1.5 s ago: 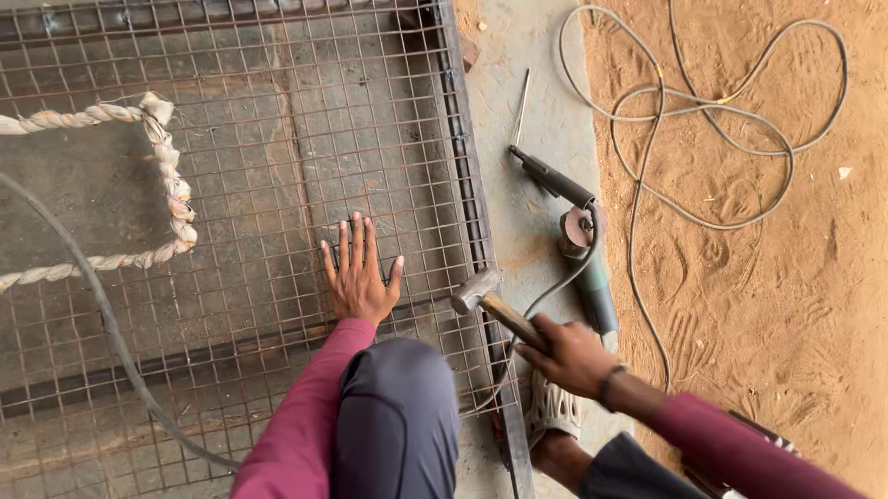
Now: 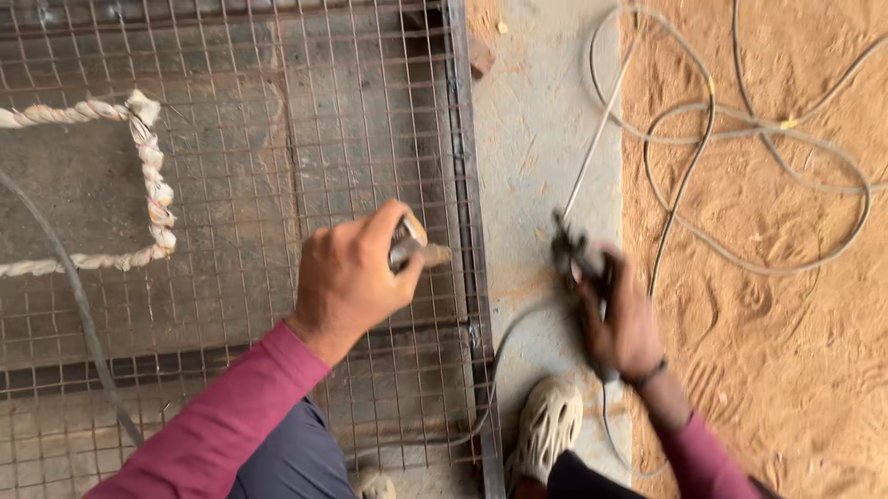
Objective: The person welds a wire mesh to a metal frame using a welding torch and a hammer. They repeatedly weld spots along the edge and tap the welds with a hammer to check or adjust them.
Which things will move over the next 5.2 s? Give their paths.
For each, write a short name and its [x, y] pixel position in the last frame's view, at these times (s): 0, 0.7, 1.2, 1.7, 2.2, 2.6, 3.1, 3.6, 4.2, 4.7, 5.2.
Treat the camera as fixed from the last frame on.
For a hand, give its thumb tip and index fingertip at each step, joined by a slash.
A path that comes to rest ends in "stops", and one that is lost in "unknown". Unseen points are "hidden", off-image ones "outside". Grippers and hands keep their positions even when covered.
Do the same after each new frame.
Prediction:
hammer with wooden handle: [411, 249] [420, 258] [421, 258] [422, 259] [419, 260] [419, 262] stops
black welding electrode holder with rod and cable: [580, 261] [537, 344] [535, 349] [536, 342] [533, 335] [535, 339] [533, 331] [532, 337] [531, 329] [531, 333] [528, 326]
left hand: [424, 242]/[409, 232] [427, 267]/[414, 244] [430, 269]/[414, 237] [429, 269]/[415, 242] [427, 271]/[414, 234] [426, 267]/[415, 243] [428, 275]/[415, 243] stops
right hand: [587, 281]/[607, 252] [536, 356]/[549, 328] [538, 364]/[547, 331] [537, 355]/[549, 326] [535, 351]/[544, 320] [539, 351]/[548, 321] [537, 345]/[547, 317] [537, 348]/[544, 318] [534, 342]/[543, 314] [536, 347]/[547, 321] [532, 340]/[542, 312]

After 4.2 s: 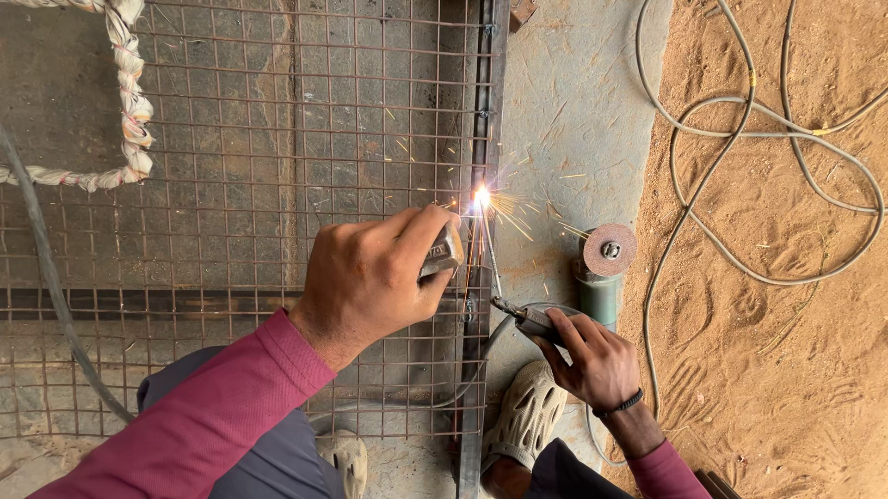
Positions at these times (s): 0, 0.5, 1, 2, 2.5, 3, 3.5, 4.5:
hammer with wooden handle: [444, 249] [443, 252] [447, 253] [446, 254] [442, 256] [446, 255] [444, 255] [474, 288]
black welding electrode holder with rod and cable: [537, 324] [536, 328] [534, 321] [534, 322] [534, 321] [534, 321] [543, 331] [543, 374]
left hand: [448, 257]/[448, 219] [447, 256]/[447, 223] [451, 261]/[451, 218] [449, 258]/[446, 223] [451, 267]/[454, 216] [452, 260]/[448, 218] [451, 259]/[447, 219] [473, 309]/[464, 275]
right hand: [537, 338]/[551, 310] [538, 343]/[553, 317] [536, 335]/[550, 308] [535, 335]/[550, 308] [534, 336]/[548, 308] [534, 334]/[548, 307] [544, 347]/[559, 316] [542, 392]/[556, 362]

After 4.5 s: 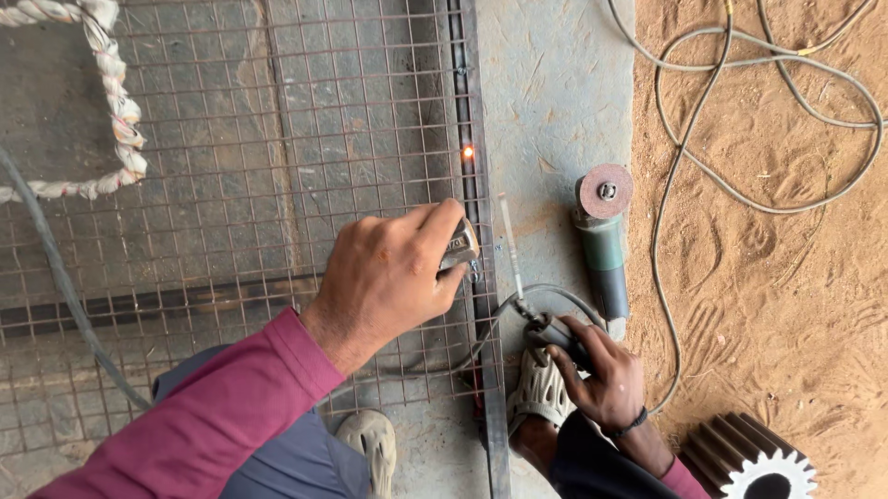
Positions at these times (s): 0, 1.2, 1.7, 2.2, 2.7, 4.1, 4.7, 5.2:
hammer with wooden handle: [461, 244] [451, 259] stops
black welding electrode holder with rod and cable: [552, 333] [548, 339] [536, 345] [533, 343] [538, 351] [530, 339] [530, 347] [531, 336]
right hand: [553, 350]/[565, 319] [557, 349]/[554, 330] [536, 365]/[544, 330] [534, 364]/[541, 327] [540, 367]/[546, 332] [532, 360]/[540, 324] stops

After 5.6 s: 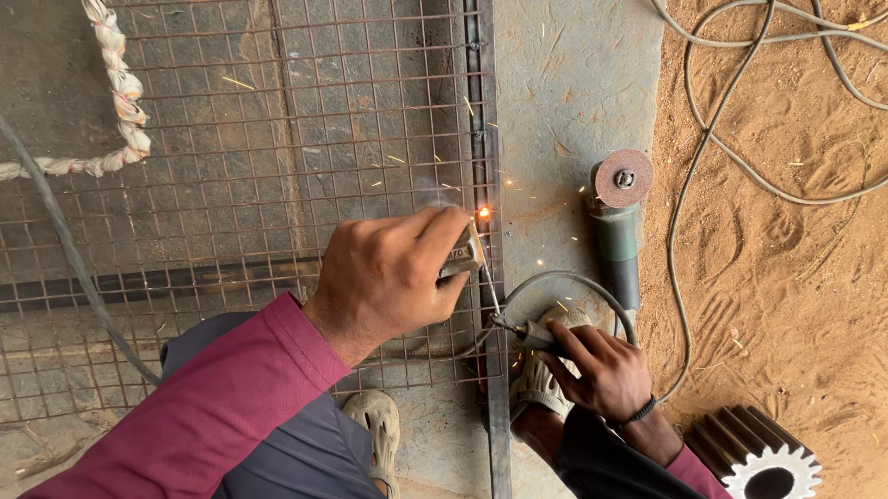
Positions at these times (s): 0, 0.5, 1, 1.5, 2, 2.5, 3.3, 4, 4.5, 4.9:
black welding electrode holder with rod and cable: [541, 337] [541, 327] [539, 331] [542, 328] [546, 330] [543, 327] [542, 326] [541, 329] [546, 330] [568, 327]
left hand: [465, 265]/[460, 221] [463, 263]/[455, 229] [462, 260]/[453, 229] [462, 270]/[459, 219] [460, 266]/[460, 213] [463, 258]/[452, 232] [464, 261]/[454, 228] [463, 261]/[454, 225] [463, 263]/[453, 229] [467, 246]/[453, 226]
right hand: [542, 354]/[553, 319] [543, 349]/[555, 315] [542, 352]/[553, 318] [542, 349]/[556, 316] [547, 349]/[560, 317] [543, 346]/[557, 315] [543, 346]/[558, 315] [542, 350]/[554, 316] [546, 347]/[563, 318] [565, 343]/[585, 318]

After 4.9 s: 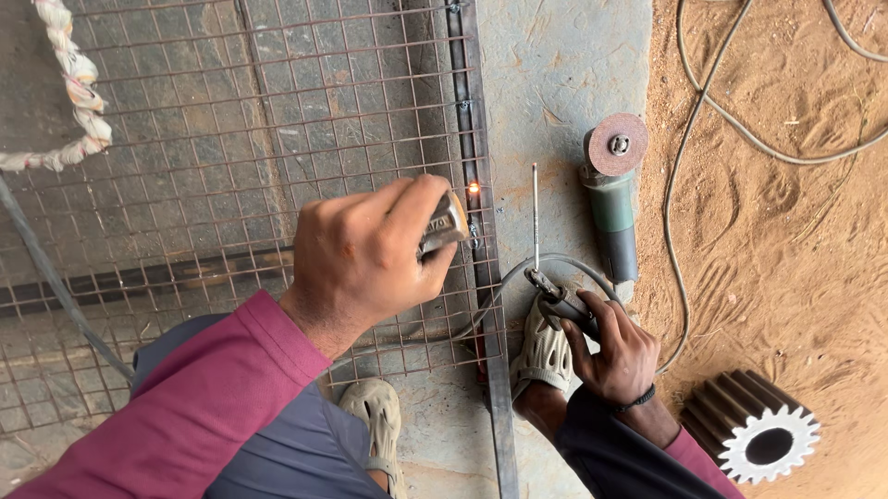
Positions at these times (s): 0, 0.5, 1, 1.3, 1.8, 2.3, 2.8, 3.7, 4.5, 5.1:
hammer with wooden handle: [444, 225] [444, 223] [419, 149] [412, 110] [311, 131] [360, 154] [390, 196] [419, 208] [405, 226] [405, 226]
black welding electrode holder with rod and cable: [568, 305] [560, 310] [562, 306] [572, 299] [571, 292] [561, 292] [558, 296] [549, 309] [547, 298] [549, 295]
left hand: [452, 227]/[435, 207] [455, 234]/[438, 207] [449, 192]/[459, 165] [408, 178]/[395, 168] [180, 232]/[326, 139] [409, 196]/[401, 160] [424, 210]/[418, 205] [450, 190]/[444, 188] [436, 225]/[447, 230] [447, 233]/[442, 235]
right hand: [566, 321]/[585, 293] [559, 325]/[577, 296] [560, 321]/[579, 292] [570, 320]/[592, 289] [565, 313]/[586, 283] [559, 310]/[576, 279] [556, 311]/[573, 281] [548, 313]/[568, 275] [545, 313]/[559, 276] [546, 314]/[560, 276]

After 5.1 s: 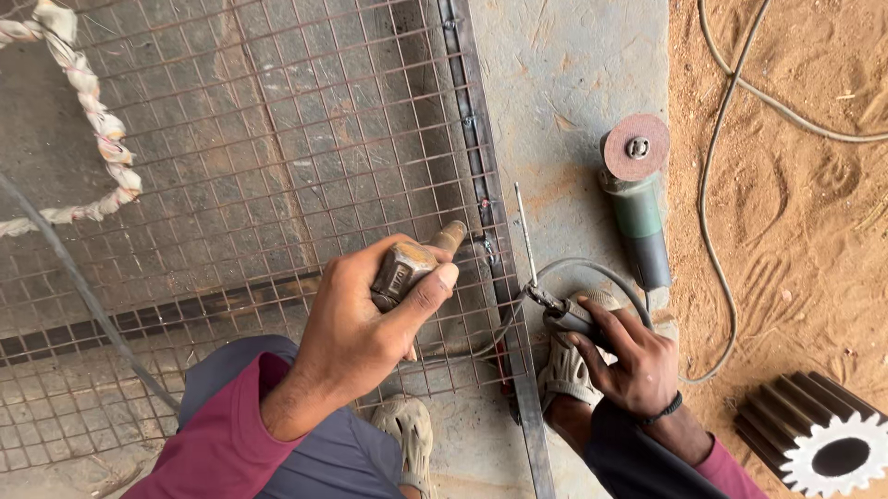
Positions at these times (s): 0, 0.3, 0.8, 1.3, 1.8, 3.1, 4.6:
hammer with wooden handle: [409, 269] [408, 269] [408, 260] [391, 261] stops
black welding electrode holder with rod and cable: [573, 317] [573, 319] [553, 324] stops
left hand: [448, 277]/[448, 274] [449, 272]/[446, 280] [445, 258]/[439, 278] [431, 260]/[428, 278] [431, 255]/[427, 280] [436, 257]/[432, 279] [431, 254]/[422, 280]
right hand: [572, 337]/[584, 298] [571, 339]/[584, 298] [556, 345]/[565, 309] stops

